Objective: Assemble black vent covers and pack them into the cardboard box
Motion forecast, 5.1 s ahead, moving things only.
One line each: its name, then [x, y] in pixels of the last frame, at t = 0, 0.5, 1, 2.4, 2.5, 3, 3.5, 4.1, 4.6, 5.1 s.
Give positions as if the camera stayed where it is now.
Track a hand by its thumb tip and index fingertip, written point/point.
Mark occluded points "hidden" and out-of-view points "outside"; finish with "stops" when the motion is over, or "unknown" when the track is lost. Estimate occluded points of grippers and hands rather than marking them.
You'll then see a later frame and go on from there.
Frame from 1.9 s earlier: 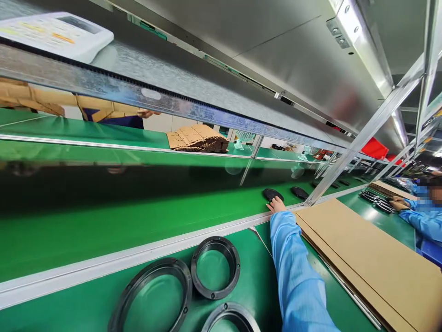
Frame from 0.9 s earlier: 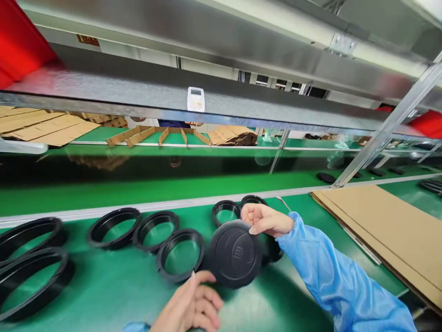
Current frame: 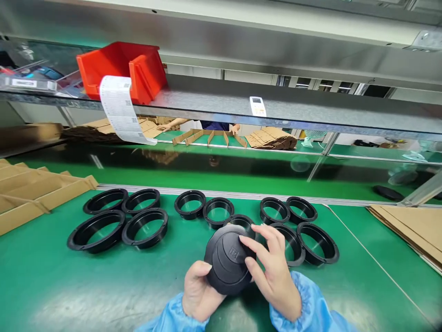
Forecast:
black round louvered vent cover: [230, 259] [235, 255] [234, 252] [237, 254] [238, 253] [234, 254] [233, 259] [241, 261] [242, 266] [241, 266]
left hand: [210, 267]/[229, 246] [212, 260]/[235, 231] [214, 253]/[234, 229] [218, 258]/[234, 232] [218, 249]/[232, 237] [205, 238]/[233, 235] [205, 247]/[232, 242] [245, 290]/[229, 234] [248, 291]/[233, 233] [249, 290]/[234, 233]
right hand: [251, 257]/[243, 238] [265, 250]/[248, 240] [266, 252]/[250, 236] [260, 256]/[246, 237] [260, 256]/[248, 236] [262, 270]/[250, 236] [267, 277]/[252, 241] [264, 253]/[249, 239] [260, 250]/[242, 243] [259, 249]/[241, 243]

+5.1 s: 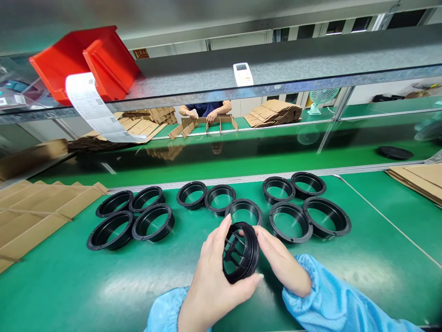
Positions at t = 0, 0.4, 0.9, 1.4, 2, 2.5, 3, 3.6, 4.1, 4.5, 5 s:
black round louvered vent cover: [240, 252] [239, 253] [239, 254] [238, 254] [239, 254] [237, 253] [235, 255] [238, 255] [226, 254] [223, 251] [225, 255]
left hand: [251, 272]/[230, 220] [250, 273]/[230, 220] [249, 273]/[229, 219] [249, 273]/[230, 220] [250, 272]/[230, 220] [248, 271]/[227, 221] [247, 273]/[223, 225] [250, 281]/[222, 228] [206, 243]/[219, 226] [197, 234]/[223, 229] [204, 240]/[222, 233]
right hand: [257, 233]/[240, 229] [257, 234]/[240, 232] [255, 235]/[239, 234] [256, 236]/[239, 234] [257, 235]/[240, 235] [257, 237]/[240, 236] [257, 238]/[240, 239] [258, 241]/[240, 241] [258, 241]/[240, 240] [259, 242]/[241, 239] [255, 250]/[239, 235]

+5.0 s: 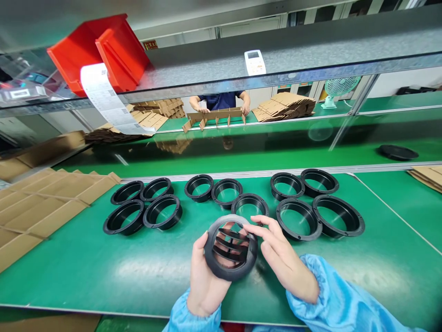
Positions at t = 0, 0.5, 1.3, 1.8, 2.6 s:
black round louvered vent cover: [231, 247] [232, 247] [256, 250] [253, 242] [230, 259]
black plastic flanged ring: [249, 208] [249, 208] [249, 208] [240, 246] [231, 273]
left hand: [211, 231]/[229, 225] [215, 234]/[229, 226] [223, 230]/[239, 218] [235, 256]/[236, 244] [211, 263]/[212, 251]
right hand: [261, 244]/[246, 229] [256, 257]/[245, 225] [249, 281]/[252, 218] [244, 273]/[247, 219] [230, 274]/[231, 218]

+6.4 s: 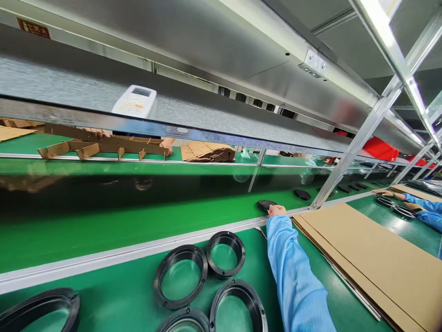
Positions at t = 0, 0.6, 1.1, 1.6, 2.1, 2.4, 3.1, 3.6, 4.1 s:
black plastic flanged ring: [184, 325] [184, 325] [184, 325] [184, 325] [184, 325] [184, 325] [184, 325] [184, 325] outside
right hand: [271, 202]/[270, 204] outside unknown

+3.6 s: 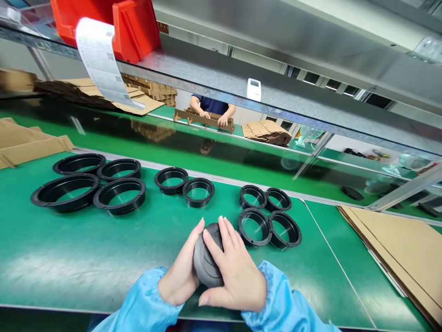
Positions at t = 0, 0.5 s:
black round louvered vent cover: [213, 255] [258, 224]
left hand: [207, 223]/[220, 227] [244, 230]/[241, 216]
right hand: [194, 302]/[203, 235] [246, 235]/[259, 206]

